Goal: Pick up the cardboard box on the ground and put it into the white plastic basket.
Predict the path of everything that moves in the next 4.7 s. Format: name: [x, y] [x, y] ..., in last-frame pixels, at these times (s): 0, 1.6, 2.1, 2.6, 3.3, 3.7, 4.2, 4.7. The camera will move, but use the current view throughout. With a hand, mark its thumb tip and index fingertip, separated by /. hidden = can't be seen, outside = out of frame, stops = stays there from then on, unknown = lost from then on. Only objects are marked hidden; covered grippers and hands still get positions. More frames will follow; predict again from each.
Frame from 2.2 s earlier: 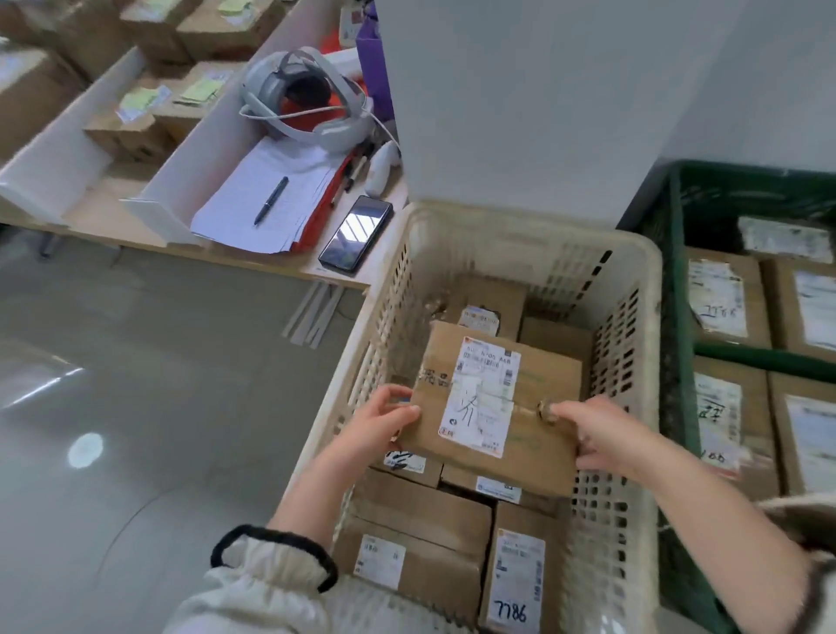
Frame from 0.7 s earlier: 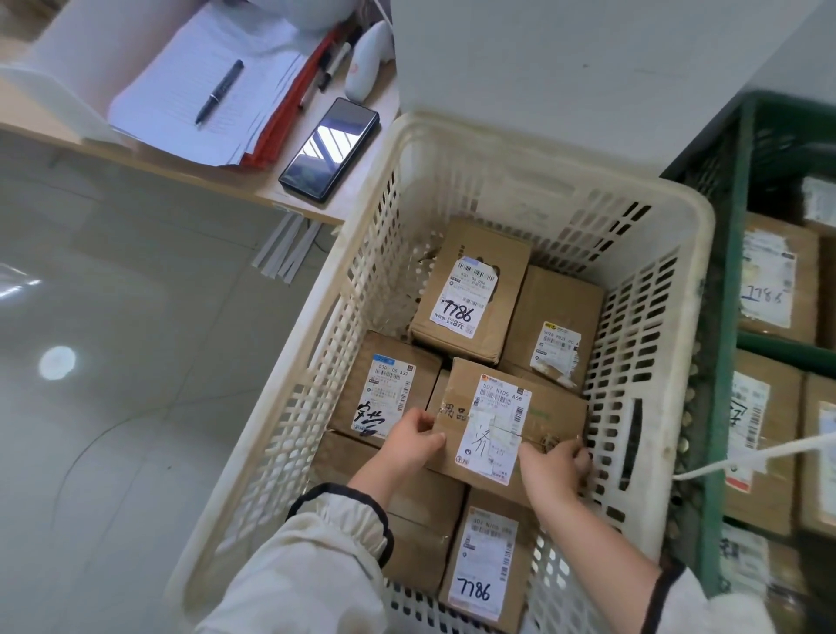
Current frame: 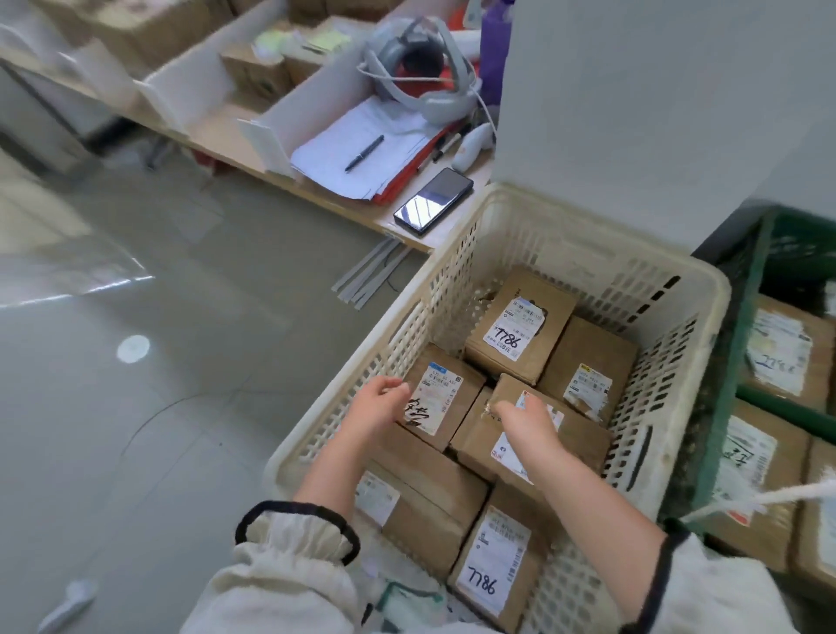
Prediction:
left hand: [407, 384]/[405, 380] outside outside outside outside outside outside outside
right hand: [499, 407]/[523, 391] outside outside outside outside outside outside outside

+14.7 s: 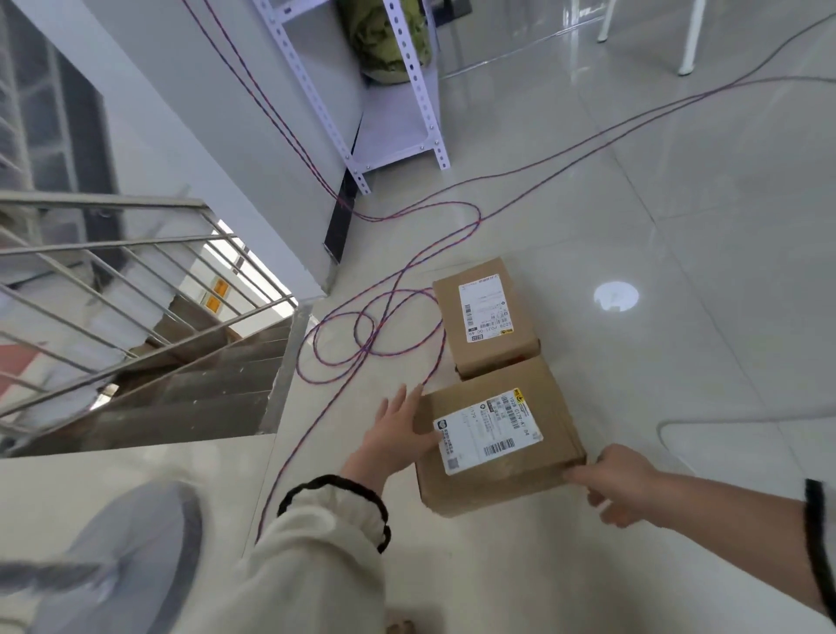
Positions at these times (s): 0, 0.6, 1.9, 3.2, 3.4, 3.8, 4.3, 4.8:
cardboard box with yellow-logo label: [498, 435] [478, 438] hidden hidden hidden hidden hidden hidden
left hand: [441, 429]/[416, 383] [470, 475]/[434, 485] unknown
right hand: [563, 478]/[587, 490] [519, 464]/[517, 405] unknown

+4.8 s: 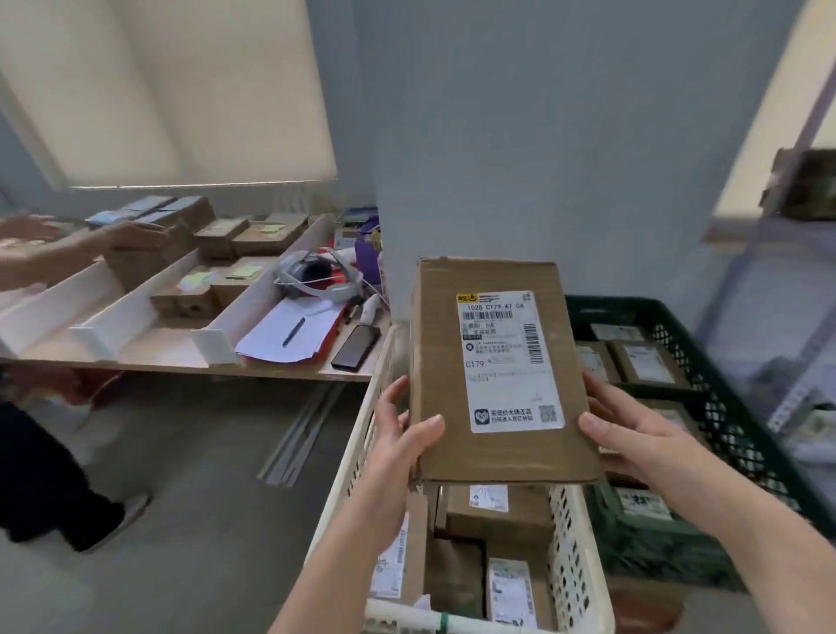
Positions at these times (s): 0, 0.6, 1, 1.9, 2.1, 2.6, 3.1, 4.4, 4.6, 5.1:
cardboard box with yellow-logo label: [503, 370] [429, 388] [417, 429] [413, 438] [412, 439] [411, 437] [414, 435] hidden hidden hidden
left hand: [447, 426]/[415, 375] [401, 393]/[391, 389] [385, 437]/[379, 436] [383, 452]/[372, 425] [380, 457]/[371, 427] [382, 450]/[369, 432] [390, 469]/[373, 462] unknown
right hand: [575, 415]/[577, 362] [458, 408]/[460, 397] [438, 452]/[441, 440] [427, 453]/[434, 448] [426, 453]/[433, 448] [435, 444]/[446, 444] [435, 423]/[443, 424] unknown

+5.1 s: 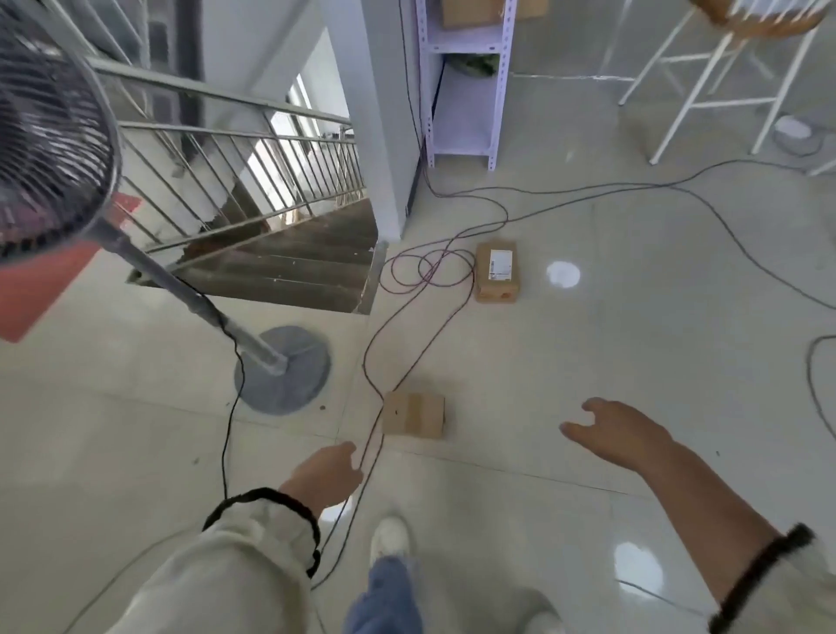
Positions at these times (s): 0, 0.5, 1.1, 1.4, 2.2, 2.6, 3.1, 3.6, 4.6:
small cardboard box with torn label: [414, 414] [414, 414] [419, 420] [407, 366] [411, 379] [408, 395] [401, 387] [456, 263] outside
left hand: [357, 468]/[352, 442] [392, 392]/[383, 381] [394, 392]/[392, 400] [386, 370]/[373, 355] [392, 396]/[380, 394] [378, 381]/[367, 388] [374, 368]/[389, 371] [411, 208]/[410, 188] unknown
right hand: [558, 422]/[581, 403] [455, 386]/[471, 385] [433, 395]/[435, 402] [424, 373]/[432, 371] [419, 390]/[437, 364] [417, 391]/[427, 389] [410, 388]/[410, 390] [482, 250]/[471, 246] unknown

